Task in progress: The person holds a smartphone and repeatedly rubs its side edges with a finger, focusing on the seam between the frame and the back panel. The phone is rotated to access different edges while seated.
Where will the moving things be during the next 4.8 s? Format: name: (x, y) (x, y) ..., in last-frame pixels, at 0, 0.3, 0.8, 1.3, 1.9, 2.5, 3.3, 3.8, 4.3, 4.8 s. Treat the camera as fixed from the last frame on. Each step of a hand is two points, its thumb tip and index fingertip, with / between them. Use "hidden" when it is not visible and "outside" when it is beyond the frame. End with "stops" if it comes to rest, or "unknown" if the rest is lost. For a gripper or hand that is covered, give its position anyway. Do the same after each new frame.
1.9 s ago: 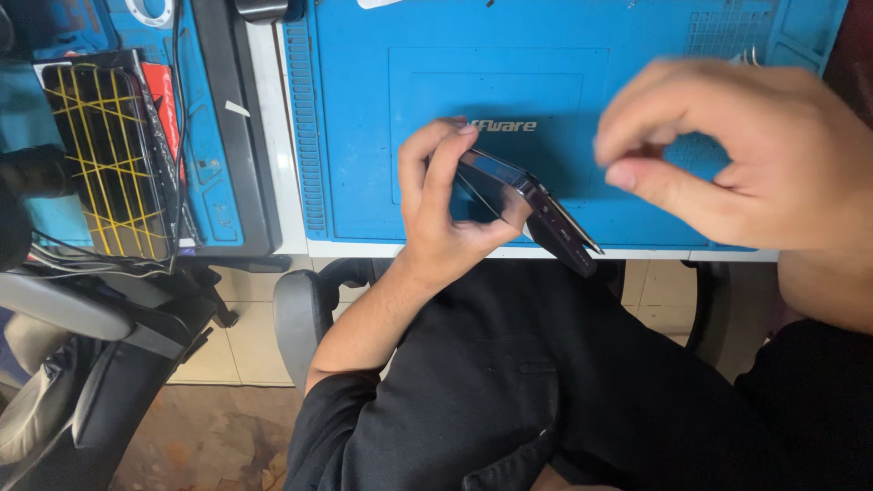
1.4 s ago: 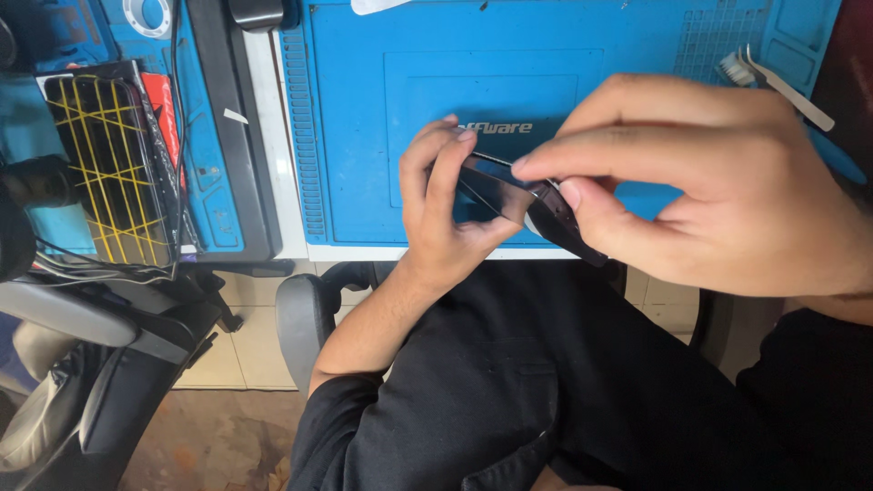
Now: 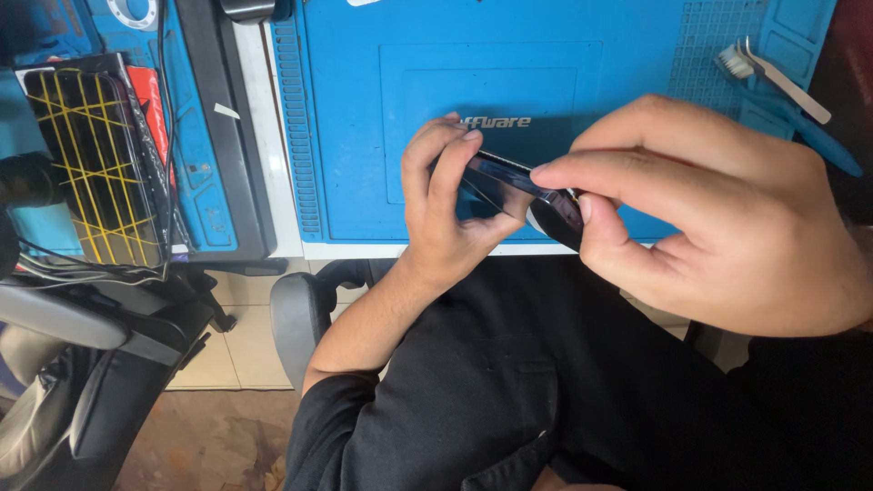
right hand: (579, 192)/(554, 168) (583, 198)/(551, 167) (583, 192)/(558, 167) (592, 207)/(555, 169) (582, 195)/(553, 167) (586, 203)/(552, 164) (590, 205)/(555, 166) (611, 192)/(561, 158) (610, 194)/(607, 159) (593, 188)/(582, 159)

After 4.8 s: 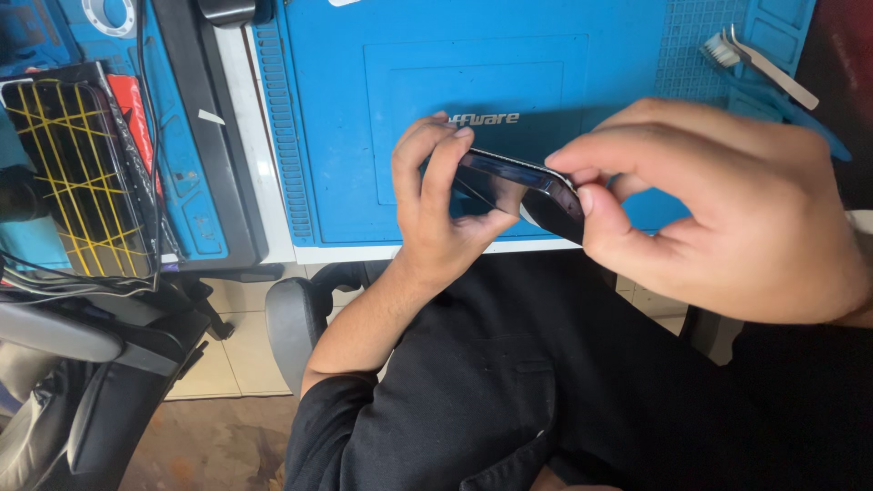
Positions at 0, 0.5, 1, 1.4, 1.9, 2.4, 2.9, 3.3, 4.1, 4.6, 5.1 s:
dark smartphone: (520, 192) (520, 195) (518, 195) (517, 194) (515, 203) (509, 220) (506, 223) (505, 226) (509, 238) (516, 238) (518, 236)
left hand: (512, 172)/(469, 135) (502, 169)/(467, 136) (502, 170)/(467, 137) (503, 171)/(465, 135) (511, 178)/(473, 130) (518, 203)/(481, 132) (524, 218)/(485, 138) (528, 230)/(486, 138) (500, 282)/(496, 151) (485, 271)/(499, 159) (490, 264)/(501, 153)
right hand: (581, 187)/(568, 158) (604, 203)/(563, 161) (579, 189)/(560, 159) (588, 213)/(547, 169) (599, 280)/(527, 194) (554, 275)/(515, 169) (545, 285)/(513, 176) (540, 280)/(517, 185) (585, 268)/(549, 233) (609, 253)/(562, 244) (596, 252)/(586, 224)

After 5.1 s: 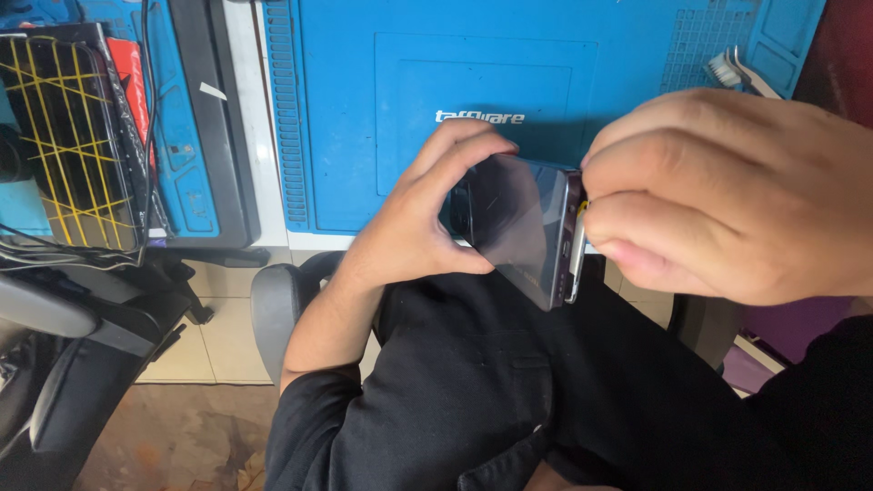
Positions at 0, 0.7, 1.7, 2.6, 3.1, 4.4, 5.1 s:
dark smartphone: (525, 228) (520, 179) (519, 168) (515, 164) (510, 177) (526, 165) (529, 169)
left hand: (492, 259)/(512, 146) (505, 178)/(457, 116) (502, 172)/(460, 120) (496, 164)/(454, 119) (497, 169)/(453, 113) (491, 158)/(462, 115) (486, 166)/(462, 121)
right hand: (604, 245)/(598, 214) (596, 166)/(586, 138) (592, 139)/(594, 121) (582, 131)/(583, 112) (638, 146)/(626, 131) (612, 157)/(599, 118) (609, 140)/(606, 126)

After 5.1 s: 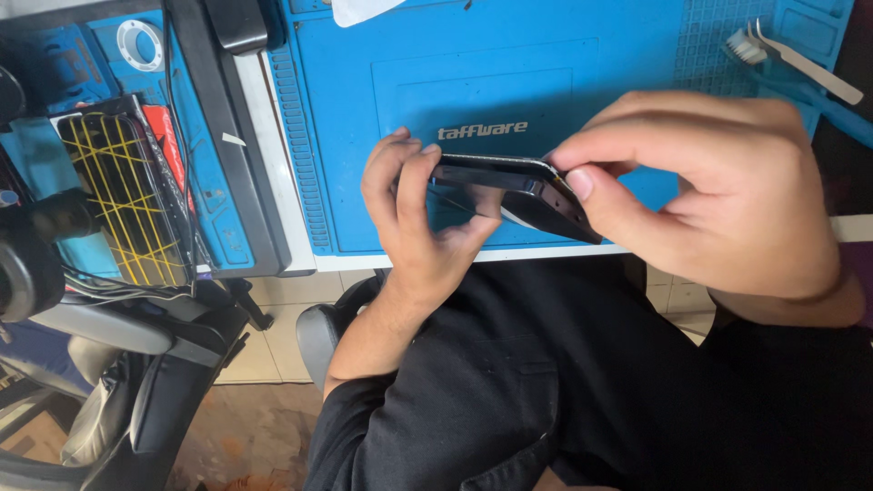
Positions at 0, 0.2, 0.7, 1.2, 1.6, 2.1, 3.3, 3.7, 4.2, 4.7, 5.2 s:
right hand: (572, 165)/(567, 151) (563, 166)/(562, 148) (581, 186)/(555, 154) (594, 166)/(579, 163) (574, 188)/(586, 171) (644, 119)/(657, 111) (565, 152)/(557, 133) (564, 158)/(556, 139) (572, 184)/(554, 150) (585, 180)/(567, 152) (587, 172)/(573, 162)

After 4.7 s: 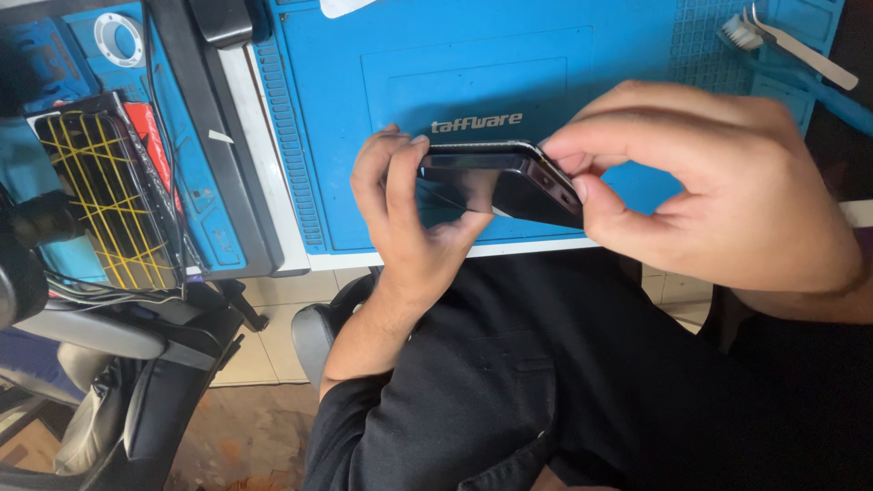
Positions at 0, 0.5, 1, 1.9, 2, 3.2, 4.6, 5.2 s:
right hand: (581, 175)/(563, 147) (583, 167)/(568, 157) (568, 176)/(561, 155) (568, 172)/(562, 158) (571, 174)/(565, 157) (593, 194)/(576, 169) (610, 202)/(633, 202) (573, 179)/(568, 158)

